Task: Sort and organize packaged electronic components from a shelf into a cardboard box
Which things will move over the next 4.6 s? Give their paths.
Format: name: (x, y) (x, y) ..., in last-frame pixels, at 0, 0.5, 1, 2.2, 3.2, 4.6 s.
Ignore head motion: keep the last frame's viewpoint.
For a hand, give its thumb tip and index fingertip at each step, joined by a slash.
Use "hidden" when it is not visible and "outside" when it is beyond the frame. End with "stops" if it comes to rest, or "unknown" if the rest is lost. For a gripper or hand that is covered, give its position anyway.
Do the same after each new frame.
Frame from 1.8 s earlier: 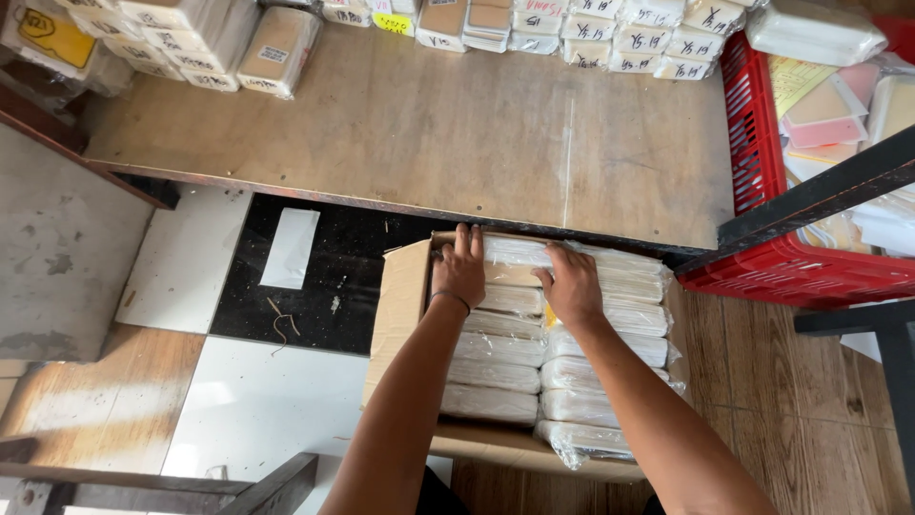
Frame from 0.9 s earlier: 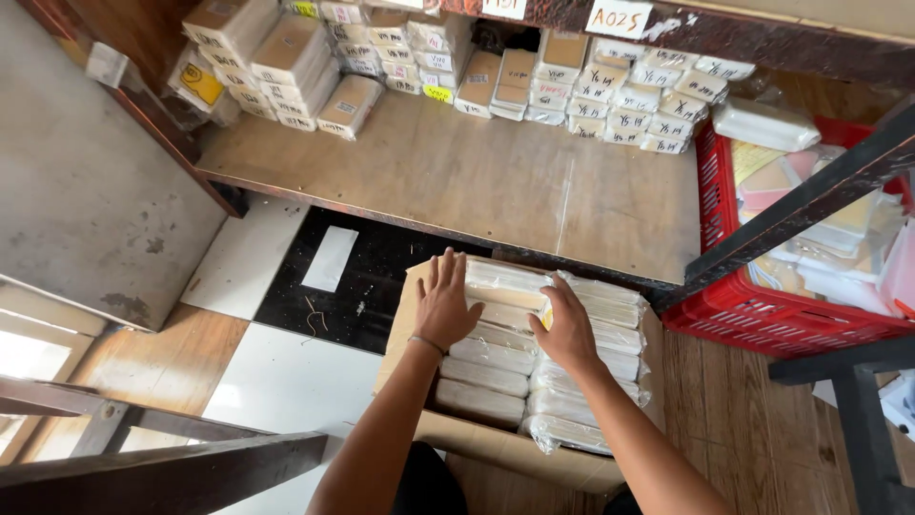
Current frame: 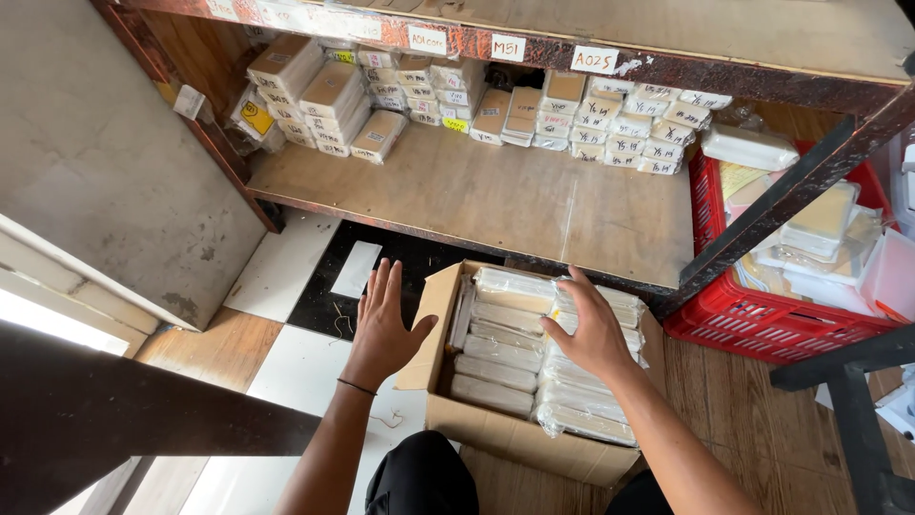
plastic-wrapped tan and white pack with label and red writing: (379, 134) (379, 134) (379, 134) (379, 134) (388, 125) (411, 188)
left hand: (435, 321)/(397, 263) (420, 306)/(371, 255) (387, 266)/(340, 228) (375, 177)/(349, 152) (383, 149)/(354, 129) (406, 213)/(393, 201)
right hand: (543, 321)/(559, 284) (532, 319)/(545, 278) (480, 280)/(483, 239) (381, 184)/(386, 157) (384, 158)/(381, 136) (418, 216)/(418, 198)

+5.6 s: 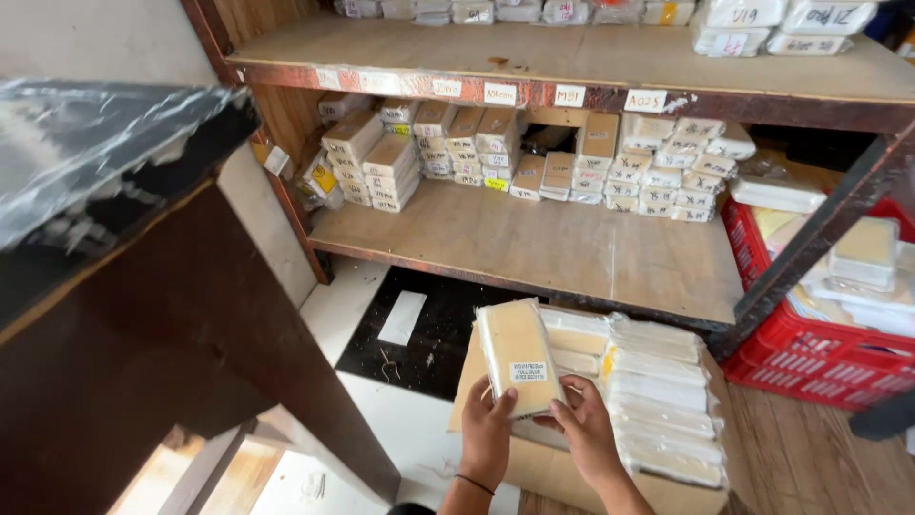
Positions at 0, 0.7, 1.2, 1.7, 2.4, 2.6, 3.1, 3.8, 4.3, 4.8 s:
plastic-wrapped tan and white pack with label and red writing: (518, 358) outside outside outside outside outside outside outside (605, 505) outside
left hand: (508, 394)/(500, 377) outside/(531, 501) outside/(542, 477) (529, 494)/(555, 471) (508, 468)/(541, 458) (519, 474)/(561, 453) (551, 499)/(564, 476) (540, 504)/(555, 480) (535, 494)/(547, 470) outside/(566, 475)
right hand: (552, 405)/(557, 382) outside outside outside (715, 514)/(679, 481) outside/(667, 496) outside/(674, 487) outside/(667, 482) (694, 514)/(670, 476) (699, 509)/(659, 494)

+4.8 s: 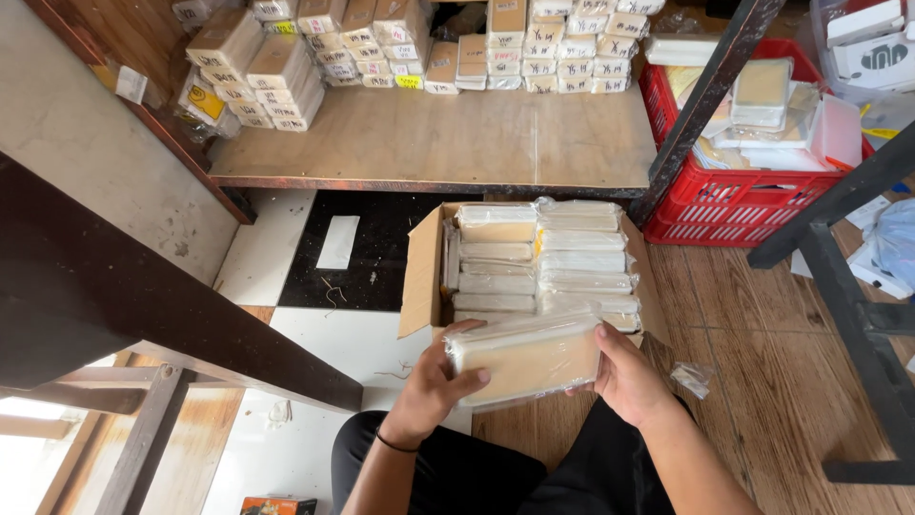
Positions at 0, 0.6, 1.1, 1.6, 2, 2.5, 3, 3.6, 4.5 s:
plastic-wrapped tan and white pack with label and red writing: (525, 358) (516, 356) (502, 304) (492, 235) (497, 223) (498, 222) (498, 220) (497, 220) (494, 228)
left hand: (486, 377)/(483, 327) (485, 371)/(476, 349) (474, 328)/(466, 295) (462, 257)/(457, 229) (471, 240)/(467, 217) (473, 236)/(472, 222) (477, 223)/(474, 214) (468, 233)/(473, 215) (449, 277)/(432, 237)
right hand: (601, 330)/(571, 328) (566, 358)/(563, 316) (541, 322)/(536, 276) (521, 251)/(521, 218) (524, 239)/(522, 208) (525, 230)/(522, 206) (526, 230)/(523, 214) (524, 232)/(522, 216) (540, 253)/(540, 223)

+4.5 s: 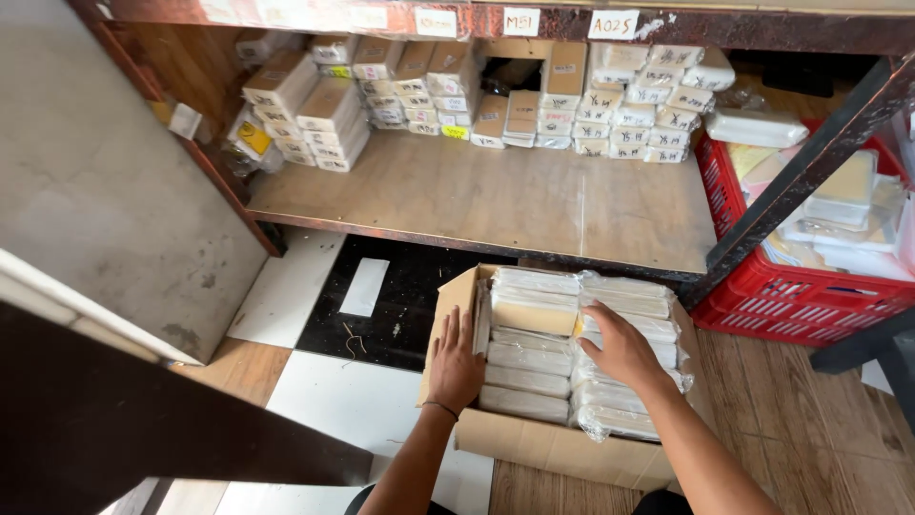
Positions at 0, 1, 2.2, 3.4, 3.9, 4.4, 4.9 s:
plastic-wrapped tan and white pack with small tilted sticker: (327, 103) (327, 103) (327, 103) (327, 103) (330, 84) (338, 93) (354, 113)
left hand: (481, 357)/(466, 311) (428, 377)/(399, 335) (412, 252)/(374, 235) (324, 117)/(290, 110) (326, 97)/(295, 96) (328, 101)/(319, 115) (347, 133)/(331, 130)
right hand: (584, 344)/(586, 311) (593, 361)/(599, 323) (506, 286)/(512, 257) (350, 147)/(357, 128) (336, 103)/(344, 94) (351, 100)/(361, 100) (369, 132)/(380, 125)

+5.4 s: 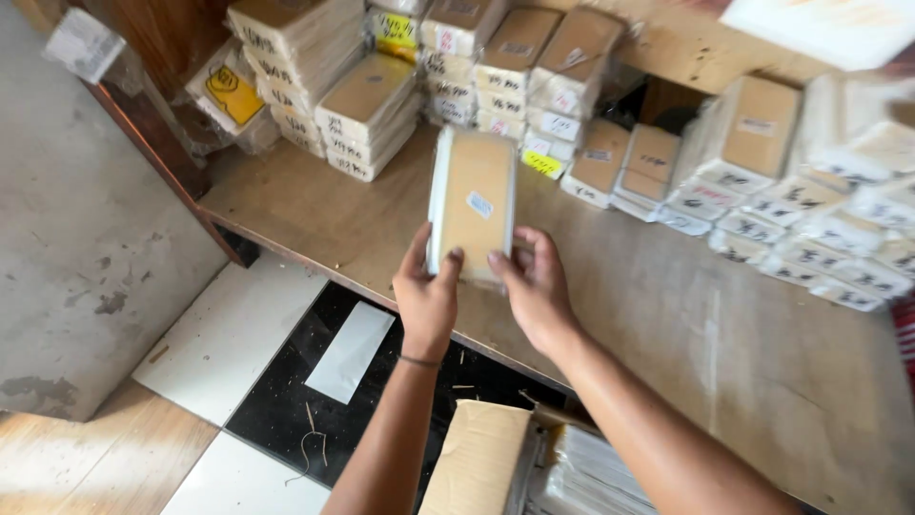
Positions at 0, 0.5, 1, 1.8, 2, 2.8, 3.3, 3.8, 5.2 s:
plastic-wrapped tan and white pack with small tilted sticker: (473, 203) (631, 450) outside hidden hidden hidden hidden hidden hidden
left hand: (462, 254)/(435, 225) (558, 474)/(526, 409) outside unknown
right hand: (491, 256)/(513, 232) (604, 483)/(617, 435) outside unknown

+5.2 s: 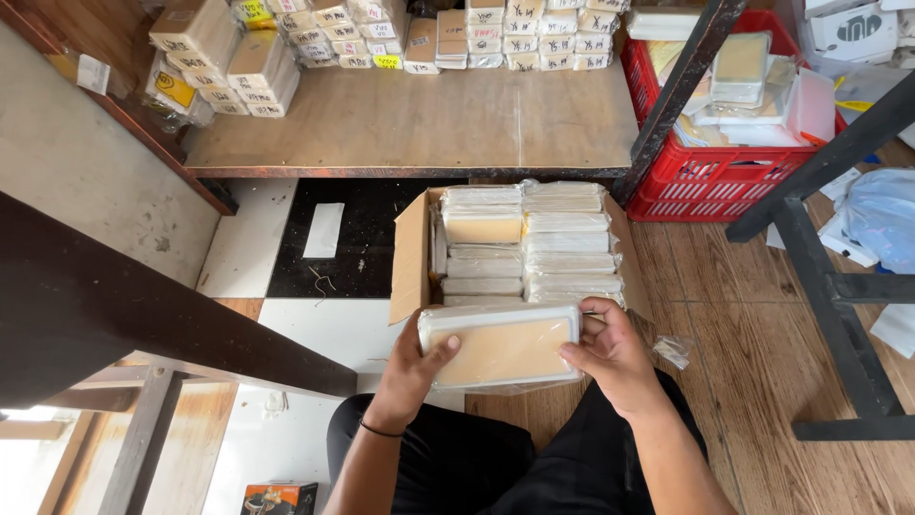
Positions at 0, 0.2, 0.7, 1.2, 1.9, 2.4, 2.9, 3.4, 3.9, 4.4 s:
plastic-wrapped tan and white pack with small tilted sticker: (500, 348) (506, 346) (503, 317) (505, 308) (498, 293) (488, 242) stops
left hand: (459, 340)/(452, 315) (465, 357)/(452, 313) (456, 344)/(448, 294) (454, 335)/(449, 286) (450, 309)/(446, 266) (449, 256)/(448, 221) (456, 243)/(453, 217) (462, 242)/(458, 219) (461, 253)/(458, 225) (455, 252)/(457, 225)
right hand: (565, 356)/(575, 309) (564, 361)/(577, 287) (559, 339)/(552, 277) (560, 330)/(553, 271) (552, 316)/(545, 260) (525, 261)/(526, 220) (517, 248)/(515, 217) (519, 243)/(514, 219) (518, 249)/(514, 225) (517, 252)/(513, 230)

